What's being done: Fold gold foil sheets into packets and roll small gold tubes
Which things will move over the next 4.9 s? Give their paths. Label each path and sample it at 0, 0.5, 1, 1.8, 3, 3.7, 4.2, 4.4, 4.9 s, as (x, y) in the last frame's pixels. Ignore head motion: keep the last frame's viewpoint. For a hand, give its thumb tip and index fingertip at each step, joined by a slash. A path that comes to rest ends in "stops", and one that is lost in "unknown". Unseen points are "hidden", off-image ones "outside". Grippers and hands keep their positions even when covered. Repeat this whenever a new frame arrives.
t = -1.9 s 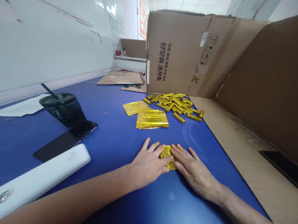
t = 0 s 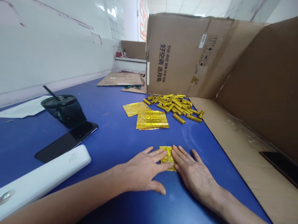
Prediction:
folded gold foil sheet: (169, 159) (169, 158) (169, 159) (169, 158) (169, 158) (171, 158) (172, 158) (172, 159) (174, 168)
left hand: (167, 194)/(175, 164) (166, 174)/(167, 166) (169, 168)/(165, 162) (165, 166)/(174, 161) (162, 174)/(162, 167) (166, 164)/(172, 162) (165, 165)/(173, 162) (165, 166)/(173, 162) (180, 209)/(174, 179)

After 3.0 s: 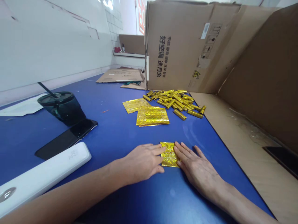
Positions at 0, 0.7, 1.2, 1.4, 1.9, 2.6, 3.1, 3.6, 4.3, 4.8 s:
folded gold foil sheet: (170, 154) (172, 155) (172, 154) (172, 155) (175, 165) stops
left hand: (163, 170)/(162, 163) (166, 161)/(172, 158) (166, 161)/(173, 158) (166, 162)/(173, 158) (181, 205)/(174, 175) (178, 200)/(174, 173) (178, 203)/(174, 174) (177, 204)/(176, 174) outside/(185, 178) outside/(184, 177)
right hand: (180, 161)/(173, 148) (183, 158)/(175, 147) (178, 158)/(174, 140) (180, 152)/(174, 141) (176, 152)/(171, 139) (177, 133)/(166, 137) (175, 131)/(170, 129) (160, 136)/(163, 128) (162, 136)/(162, 133) (162, 136)/(162, 133)

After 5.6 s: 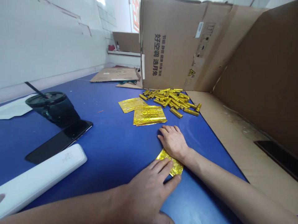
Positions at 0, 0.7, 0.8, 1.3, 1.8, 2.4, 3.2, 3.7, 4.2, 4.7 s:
folded gold foil sheet: (171, 162) (170, 163) (170, 163) (169, 159) (169, 157) (165, 152) (165, 149) (165, 148) (166, 149) (167, 150)
left hand: outside/(181, 176) outside/(181, 176) outside/(181, 176) outside/(179, 173) outside/(179, 171) (166, 167)/(173, 166) (163, 159)/(164, 161) (165, 159)/(165, 160) (164, 158)/(163, 160) (163, 159)/(163, 160)
right hand: (159, 136)/(158, 131) (158, 139)/(159, 130) (159, 137)/(159, 129) (181, 175)/(173, 171) (181, 176)/(175, 154) (177, 162)/(174, 162) (175, 161)/(172, 163) (173, 158)/(172, 163) (173, 160)/(169, 159) (173, 160)/(169, 162)

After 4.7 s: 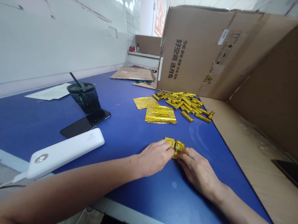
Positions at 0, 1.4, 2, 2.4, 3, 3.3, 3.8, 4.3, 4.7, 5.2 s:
left hand: (170, 156)/(170, 157) (166, 150)/(167, 153) (167, 150)/(165, 149) (169, 156)/(168, 158) (170, 164)/(169, 159) (170, 166)/(168, 160) (171, 162)/(170, 158) (171, 161)/(172, 157) (170, 159)/(173, 155) (170, 143)/(173, 146)
right hand: (180, 158)/(176, 160) (184, 157)/(181, 161) (185, 157)/(185, 161) (184, 157)/(184, 161) (179, 168)/(178, 171) (180, 166)/(181, 171) (182, 159)/(178, 161) (184, 160)/(176, 156) (185, 157)/(177, 156) (185, 148)/(178, 149)

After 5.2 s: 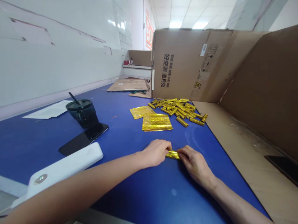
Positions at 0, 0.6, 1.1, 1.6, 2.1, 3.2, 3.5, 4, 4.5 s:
folded gold foil sheet: (172, 154) (173, 154) (174, 152) (178, 146) (176, 147) (178, 150) (178, 154) (178, 147) (177, 146)
left hand: (167, 150)/(171, 153) (170, 150)/(168, 149) (170, 149)/(169, 150) (170, 144)/(170, 146) (169, 145)/(170, 147) (174, 147)/(173, 154) (178, 150)/(173, 157) (176, 141)/(172, 145) (173, 138)/(170, 143)
right hand: (181, 153)/(176, 155) (183, 153)/(176, 154) (181, 149)/(179, 149) (182, 145)/(180, 144) (183, 143)/(181, 149) (179, 149)/(183, 160) (180, 147)/(186, 159) (185, 143)/(186, 155) (183, 143)/(186, 156)

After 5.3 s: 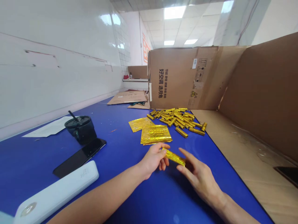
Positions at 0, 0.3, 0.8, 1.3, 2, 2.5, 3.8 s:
folded gold foil sheet: (174, 157) (175, 157) (174, 159) (174, 159) (173, 162) (176, 170) (174, 165)
left hand: (169, 150)/(170, 149) (170, 150)/(170, 144) (176, 155)/(172, 160) (176, 157)/(172, 161) (172, 155)/(169, 160) (177, 161)/(173, 166) (175, 155)/(172, 165)
right hand: (179, 164)/(177, 155) (180, 158)/(181, 171) (180, 160)/(180, 172) (179, 161)/(180, 172) (178, 162)/(180, 174) (179, 161)/(180, 179) (180, 161)/(182, 175)

